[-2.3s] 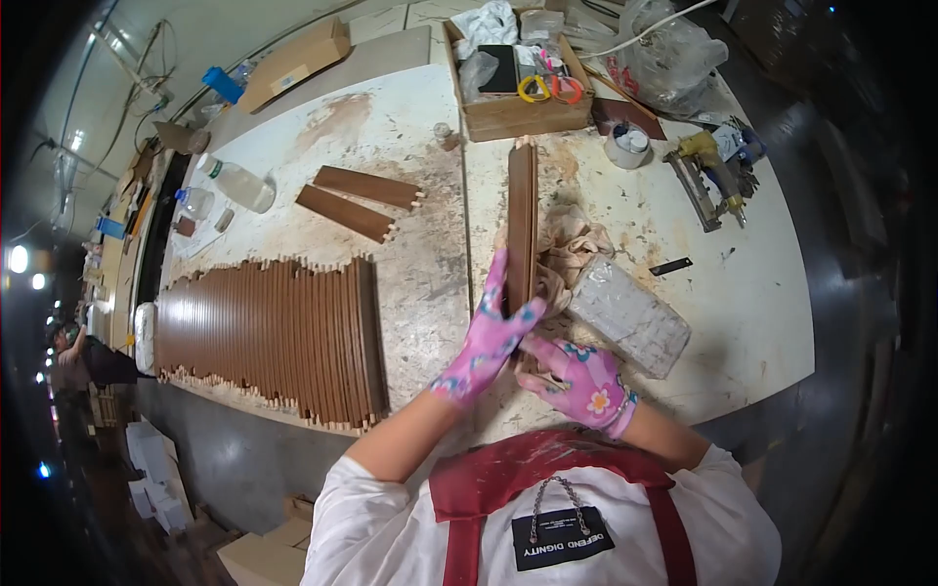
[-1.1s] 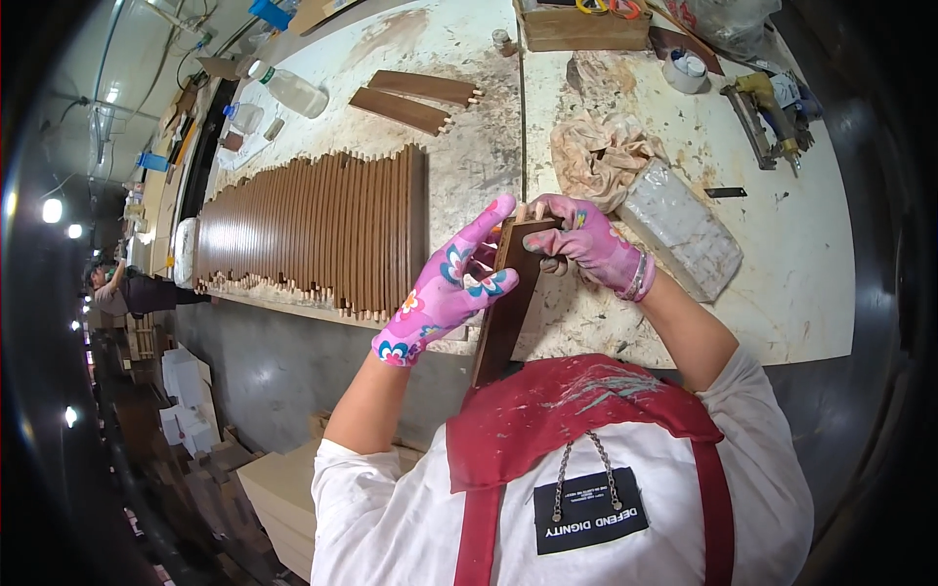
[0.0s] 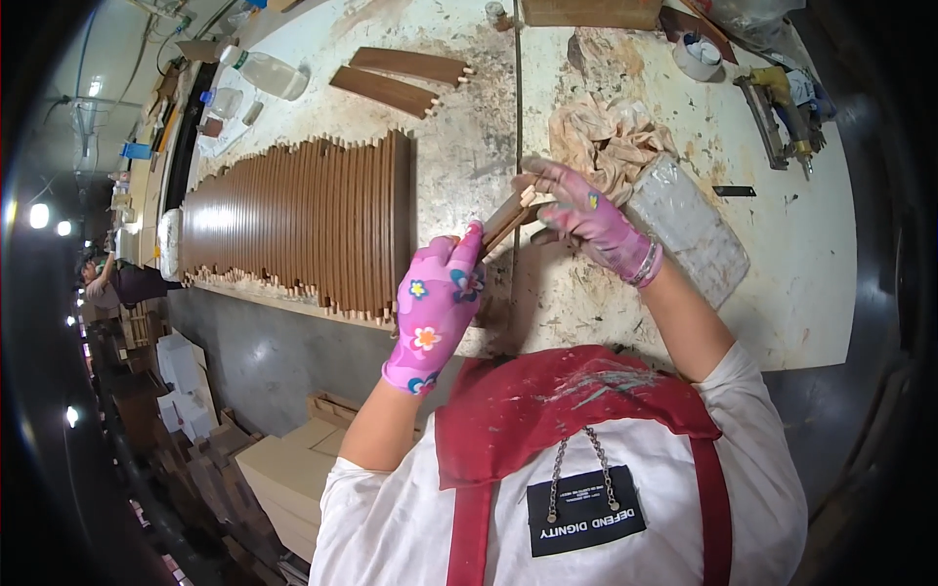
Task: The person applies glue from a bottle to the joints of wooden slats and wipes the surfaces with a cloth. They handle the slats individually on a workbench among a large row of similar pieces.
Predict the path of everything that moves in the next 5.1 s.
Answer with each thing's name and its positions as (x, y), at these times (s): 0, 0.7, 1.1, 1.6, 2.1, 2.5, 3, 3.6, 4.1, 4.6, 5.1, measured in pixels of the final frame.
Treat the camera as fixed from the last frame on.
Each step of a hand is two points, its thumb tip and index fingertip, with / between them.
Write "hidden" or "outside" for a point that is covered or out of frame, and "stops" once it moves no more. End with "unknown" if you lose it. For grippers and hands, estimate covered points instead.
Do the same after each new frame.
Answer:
pair of brown wooden slats with dowel ends: (472, 252) (482, 285) (481, 280) (481, 277) (475, 266) (469, 255) (472, 248) (476, 237) stops
small white glue bottle: (703, 51) (703, 51) (703, 51) (703, 51) (703, 51) (703, 51) (703, 51) (702, 54) (737, 53) (648, 136) (540, 233)
left hand: (465, 271)/(481, 225) (511, 283)/(499, 244) (511, 280)/(498, 240) (505, 272)/(492, 237) (492, 257)/(482, 220) (498, 236)/(505, 191) (497, 217)/(494, 204) (465, 213)/(466, 203) (465, 226)/(464, 209) (460, 235)/(458, 217) (455, 234)/(453, 217)
right hand: (543, 213)/(526, 160) (548, 230)/(540, 210) (551, 227)/(540, 202) (546, 224)/(543, 203) (550, 225)/(533, 199) (535, 213)/(512, 190) (582, 164)/(570, 130) (690, 51)/(703, 46) (728, 42)/(726, 38) (536, 255)/(537, 243) (538, 249)/(530, 214)

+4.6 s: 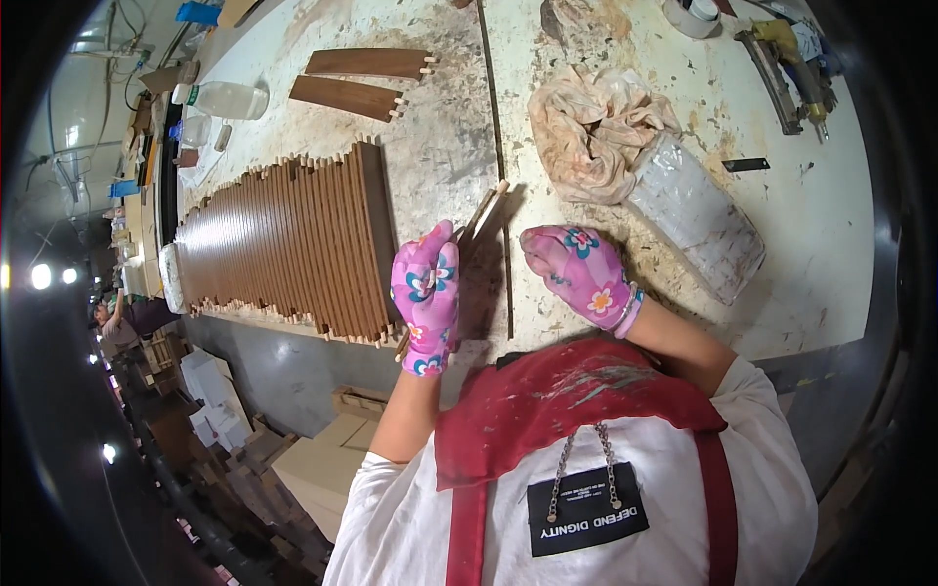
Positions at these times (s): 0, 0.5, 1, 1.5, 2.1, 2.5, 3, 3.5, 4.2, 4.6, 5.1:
small white glue bottle: (646, 116) (534, 233) (514, 225) (505, 231) (491, 227) (491, 226) (494, 221) stops
right hand: (530, 262)/(530, 247) (532, 253)/(520, 215) (519, 242)/(497, 209) (521, 234)/(497, 216) (503, 221)/(483, 211) (512, 218)/(491, 208) (519, 214)/(495, 202) (513, 212)/(495, 200) (512, 208)/(493, 196) (515, 209)/(498, 198) (513, 206)/(504, 197)

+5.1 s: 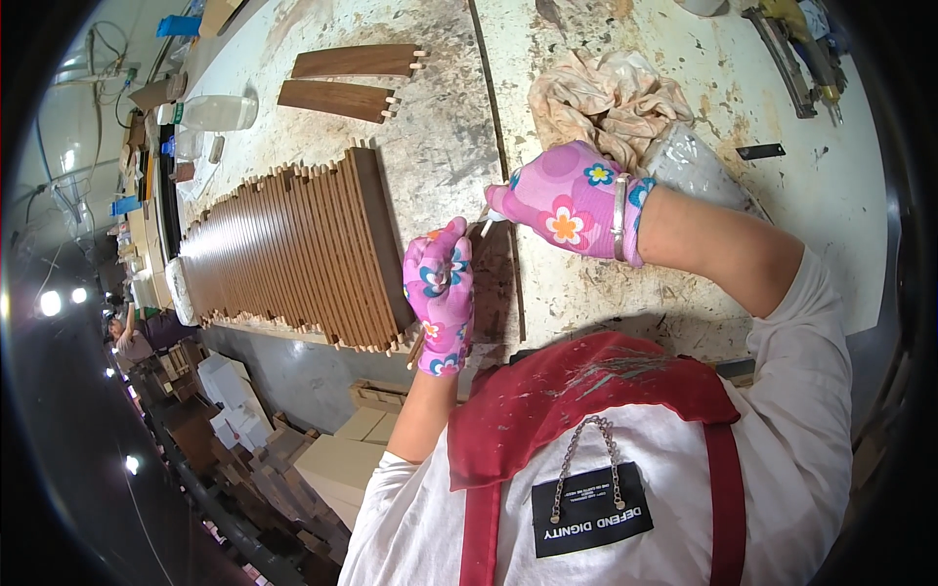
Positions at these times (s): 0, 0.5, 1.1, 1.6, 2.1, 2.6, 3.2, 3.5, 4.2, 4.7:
pair of brown wooden slats with dowel ends: (463, 252) (463, 251) (464, 253) (464, 252) (465, 251) (465, 251) (465, 249) (466, 249) (468, 247) (417, 255)
small white glue bottle: (500, 215) (503, 209) (502, 210) (502, 208) (505, 205) (505, 202) (508, 199) (505, 199) (502, 194) (503, 142)
left hand: (465, 246)/(458, 220) (461, 245)/(452, 230) (471, 236)/(465, 224) (474, 230)/(470, 217) (477, 227)/(471, 214) (477, 227)/(471, 214) (476, 226)/(470, 215) (480, 227)/(474, 214) (482, 237)/(463, 183) (419, 268)/(386, 237)
right hand: (520, 207)/(510, 197) (525, 202)/(507, 189) (519, 202)/(511, 192) (527, 201)/(516, 190) (528, 198)/(517, 186) (520, 195)/(531, 188) (529, 191)/(524, 181) (526, 193)/(523, 184) (522, 192)/(519, 181) (521, 160)/(503, 133)

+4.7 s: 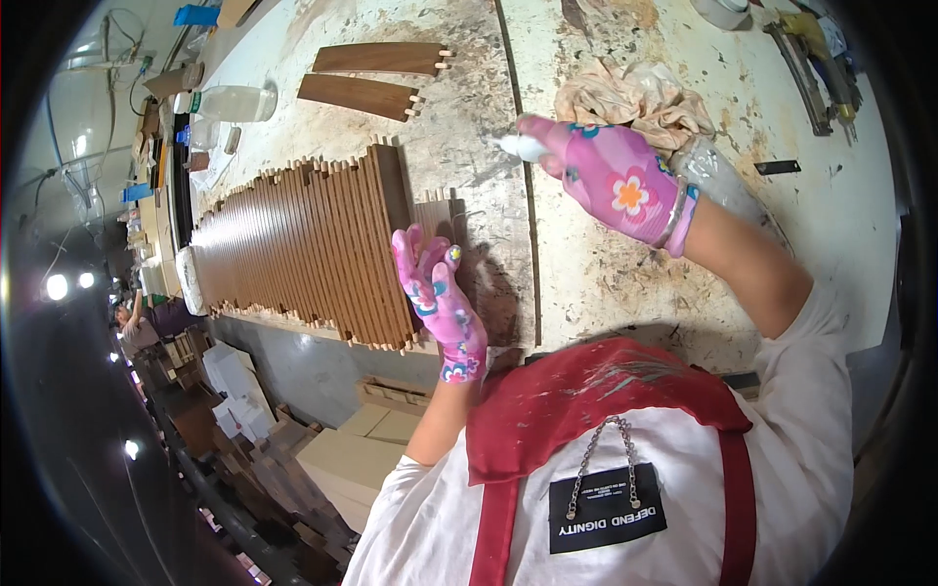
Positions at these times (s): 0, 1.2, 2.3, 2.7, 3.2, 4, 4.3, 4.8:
pair of brown wooden slats with dowel ends: (438, 256) (484, 267) (468, 248) (468, 248) (468, 248) (468, 247) (472, 243) (457, 258)
small white glue bottle: (529, 148) (602, 146) (523, 180) (516, 179) (516, 175) (525, 177) (581, 131) outside
left hand: (440, 269)/(407, 236) (499, 292)/(453, 241) (470, 276)/(455, 244) (468, 273)/(453, 243) (471, 275)/(455, 244) (466, 274)/(452, 245) (471, 271)/(448, 235) (456, 298)/(435, 257)
right hand: (547, 167)/(529, 138) (605, 165)/(601, 123) (532, 176)/(519, 164) (532, 177)/(518, 166) (542, 177)/(526, 165) (533, 175)/(523, 163) (586, 138)/(572, 122) outside

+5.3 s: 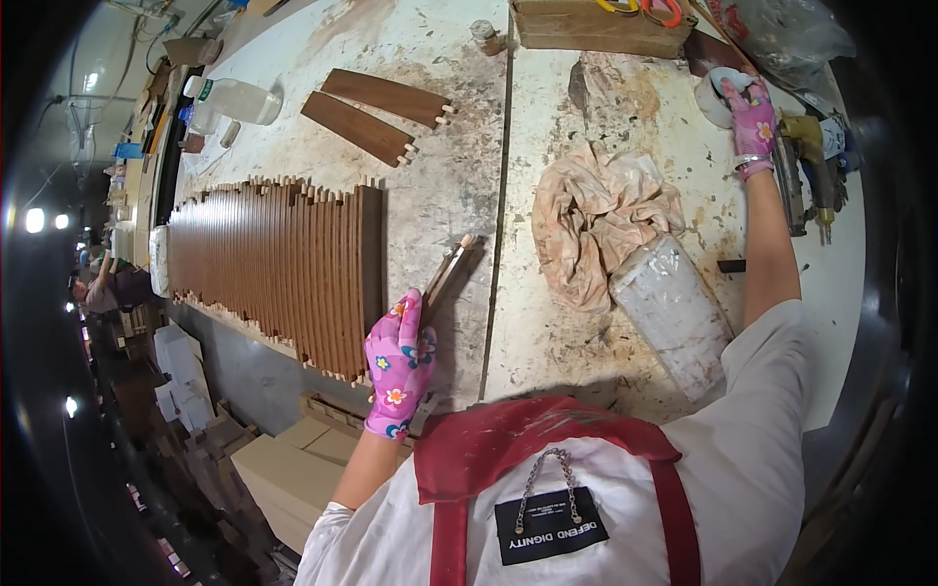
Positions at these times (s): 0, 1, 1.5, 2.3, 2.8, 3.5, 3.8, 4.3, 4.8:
pair of brown wooden slats with dowel ends: (431, 299) (422, 314) (426, 310) (425, 312) (423, 310) (420, 313) (419, 312) (408, 320) (422, 313)
left hand: (422, 332)/(413, 290) (439, 324)/(427, 284) (442, 324)/(427, 283) (462, 301)/(451, 257) (452, 304)/(435, 263) (366, 324)/(335, 281) (363, 331)/(338, 280) (353, 332)/(342, 282) (379, 327)/(344, 285)
right hand: (724, 80)/(736, 78) (482, 302)/(450, 254) (471, 287)/(464, 246) (489, 206)/(477, 179) (452, 243)/(453, 198) (460, 240)/(457, 191) (463, 239)/(461, 189) unknown

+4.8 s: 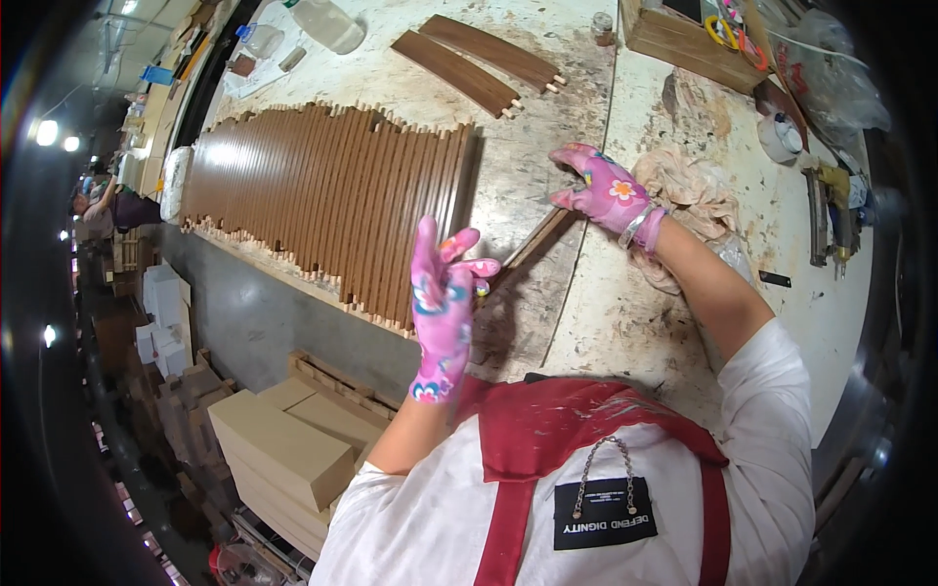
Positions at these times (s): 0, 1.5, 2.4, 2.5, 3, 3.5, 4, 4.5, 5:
pair of brown wooden slats with dowel ends: (504, 265) (523, 280) (558, 309) (561, 305) (614, 281) (601, 311) (524, 239) (494, 256) (442, 222)
left hand: (469, 268)/(428, 221) (492, 316)/(509, 268) (553, 350)/(563, 317) (554, 350)/(562, 323) (507, 334)/(520, 310) (414, 337)/(433, 313) (375, 296)/(393, 272) (376, 273)/(400, 250) (420, 297)/(438, 255)
right hand: (552, 200)/(553, 156) (621, 234)/(619, 211) (571, 355)/(576, 306) (580, 362)/(581, 316) (615, 278)/(625, 233) (602, 295)/(614, 251) (518, 223)/(503, 211) (498, 242)/(463, 220) (444, 226)/(483, 170)

